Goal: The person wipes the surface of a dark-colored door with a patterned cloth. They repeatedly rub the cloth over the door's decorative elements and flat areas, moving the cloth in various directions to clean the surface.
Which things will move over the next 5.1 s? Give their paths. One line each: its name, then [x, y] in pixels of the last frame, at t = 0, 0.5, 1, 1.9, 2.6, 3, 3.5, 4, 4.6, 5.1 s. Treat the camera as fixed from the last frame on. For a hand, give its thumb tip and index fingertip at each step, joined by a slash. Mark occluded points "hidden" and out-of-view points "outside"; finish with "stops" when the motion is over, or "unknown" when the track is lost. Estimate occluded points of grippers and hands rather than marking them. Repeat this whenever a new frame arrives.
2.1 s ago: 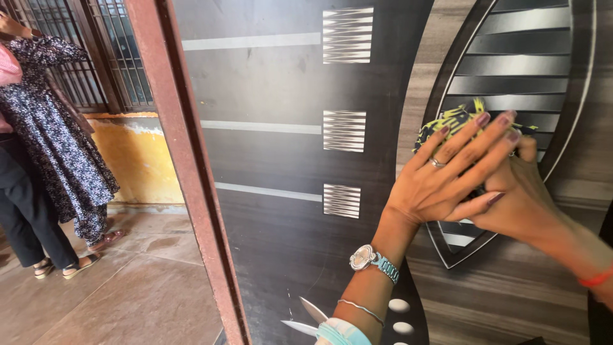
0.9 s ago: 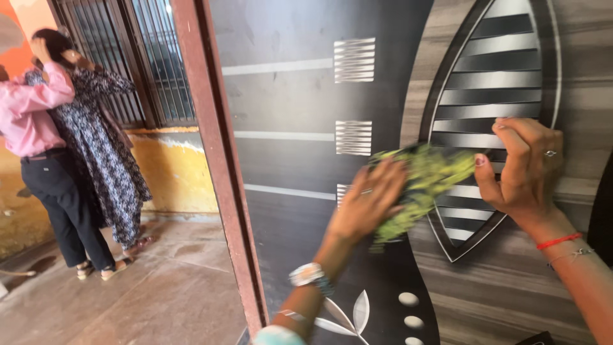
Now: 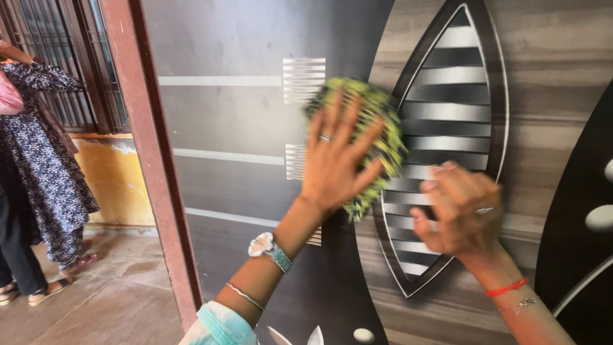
green and black patterned cloth: [359, 144] [342, 158] [390, 190] [426, 283] [387, 219] [338, 137] [443, 113] [408, 252] [392, 239] [488, 126]
left hand: [380, 161]/[380, 117] [337, 182]/[369, 151] [399, 230]/[401, 164] [366, 186]/[353, 152] [345, 198]/[329, 166] [372, 236]/[349, 206] [379, 240]/[367, 204] stops
right hand: [415, 206]/[427, 182] [416, 204]/[430, 182] [395, 223]/[389, 201] [400, 315]/[409, 282] [380, 248]/[373, 224] [327, 179]/[323, 145] [435, 134]/[445, 95] [396, 281]/[387, 253] [377, 274]/[377, 237] [436, 157]/[463, 103]

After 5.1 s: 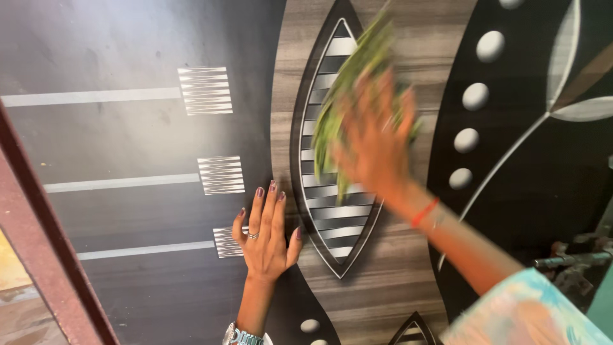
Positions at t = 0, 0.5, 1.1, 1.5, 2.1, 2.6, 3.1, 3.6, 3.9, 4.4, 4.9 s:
green and black patterned cloth: [362, 110] [392, 95] [333, 133] [274, 196] [303, 236] [266, 117] [324, 104] [347, 211] [397, 120] [351, 110] [357, 264]
left hand: [297, 224]/[279, 194] [298, 223]/[281, 194] [299, 223]/[282, 196] [299, 229]/[274, 200] [315, 244]/[301, 202] [305, 116]/[248, 80] [328, 109]/[328, 57] [353, 233]/[393, 213] [408, 139]/[423, 86] [358, 128]/[379, 71] [362, 289]/[401, 277]
right hand: [329, 141]/[341, 93] [368, 117]/[377, 67] [332, 158]/[315, 126] [270, 229]/[251, 191] [370, 199]/[360, 179] [399, 209]/[392, 182] [417, 207]/[424, 179] [455, 193]/[475, 166] [456, 195]/[472, 169] [461, 188]/[464, 167] [459, 188]/[461, 170]

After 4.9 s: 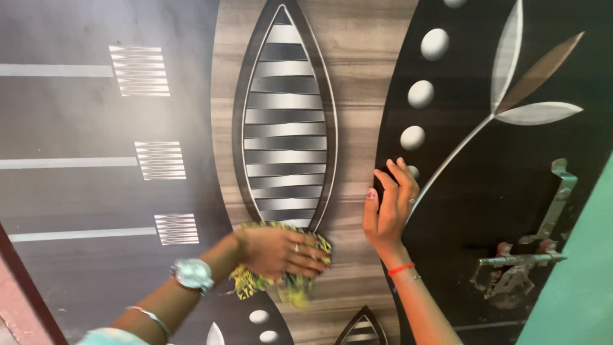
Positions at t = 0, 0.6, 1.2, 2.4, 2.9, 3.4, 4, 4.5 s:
green and black patterned cloth: [280, 261] [272, 191] [279, 217] [296, 124] [271, 179] [292, 194] [229, 77] [304, 197]
left hand: [282, 286]/[322, 275] [280, 205]/[300, 163] [275, 233]/[302, 197] [312, 141]/[314, 86] [282, 201]/[309, 161] [304, 221]/[311, 157] [217, 205]/[179, 173] [218, 203]/[196, 168]
right hand: [374, 190]/[377, 172] [372, 189]/[377, 173] [374, 188]/[377, 173] [376, 189]/[378, 174] [376, 189]/[377, 175] [353, 200]/[361, 178] [194, 108]/[193, 58] [287, 217]/[271, 206]

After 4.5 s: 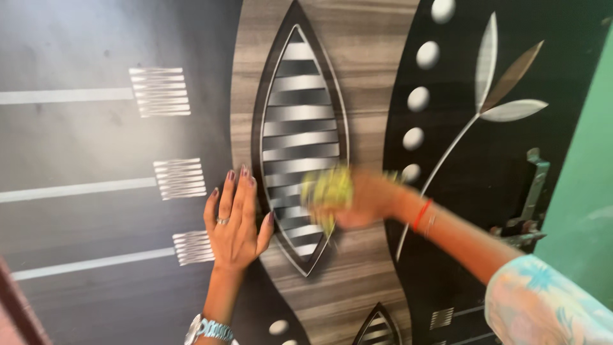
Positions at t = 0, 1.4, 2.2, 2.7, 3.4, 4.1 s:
green and black patterned cloth: [340, 195] [196, 90] [347, 134] [434, 143] [382, 107] [378, 160]
left hand: [268, 209]/[249, 177] [262, 216]/[238, 188] [259, 210]/[253, 182] [270, 205]/[259, 175] [275, 208]/[258, 176] [283, 225]/[263, 188]
right hand: [326, 215]/[310, 207] [173, 116]/[157, 57] [317, 137]/[333, 91] [413, 132]/[448, 98] [356, 98]/[384, 54] [356, 146]/[393, 115]

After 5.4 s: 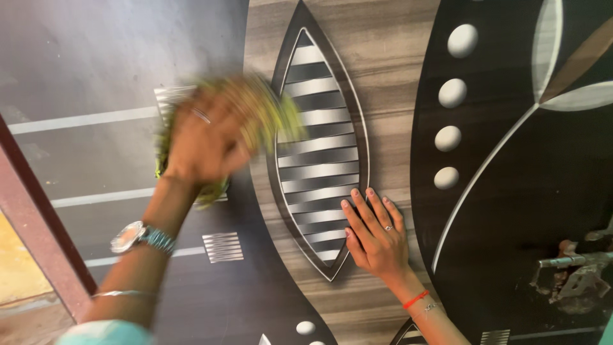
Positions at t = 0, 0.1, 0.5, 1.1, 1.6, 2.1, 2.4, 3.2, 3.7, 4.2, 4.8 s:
green and black patterned cloth: [225, 129] [186, 118] [243, 231] [280, 207] [329, 197] [338, 168] [325, 155] [265, 177] [292, 118] [367, 90] [401, 94]
left hand: [251, 144]/[256, 104] [227, 113]/[200, 75] [257, 255]/[292, 242] [298, 239]/[324, 207] [352, 193]/[343, 153] [271, 184]/[256, 159] [241, 189]/[208, 165] [264, 208]/[236, 179] [261, 208]/[234, 178] [278, 196]/[254, 163] [277, 194]/[254, 162]
right hand: [350, 226]/[345, 201] [351, 226]/[346, 201] [350, 226]/[345, 201] [357, 229]/[353, 202] [368, 240]/[367, 216] [321, 144]/[346, 102] [264, 161]/[268, 119] [233, 204]/[206, 187] [254, 141]/[241, 104] [309, 106]/[301, 60] [355, 112]/[348, 77]

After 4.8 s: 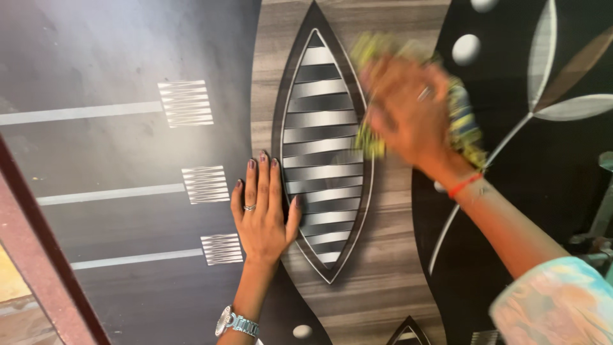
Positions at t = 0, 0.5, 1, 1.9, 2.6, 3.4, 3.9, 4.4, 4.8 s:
green and black patterned cloth: [417, 101] [348, 199] [344, 184] [326, 223] [266, 197] [225, 173] [284, 221] [335, 247] [333, 128]
left hand: [294, 195]/[272, 163] [291, 198]/[268, 163] [290, 196]/[267, 165] [256, 210]/[219, 179] [289, 216]/[266, 184] [253, 171]/[227, 145] [314, 241]/[315, 200] [337, 285]/[372, 248] [371, 163]/[371, 108]
right hand: [371, 116]/[366, 83] [315, 220]/[306, 199] [297, 209]/[281, 173] [309, 256]/[282, 250] [261, 174]/[248, 127] [372, 174]/[362, 148] [410, 152]/[408, 124] [413, 151]/[410, 127] [418, 153]/[421, 127]

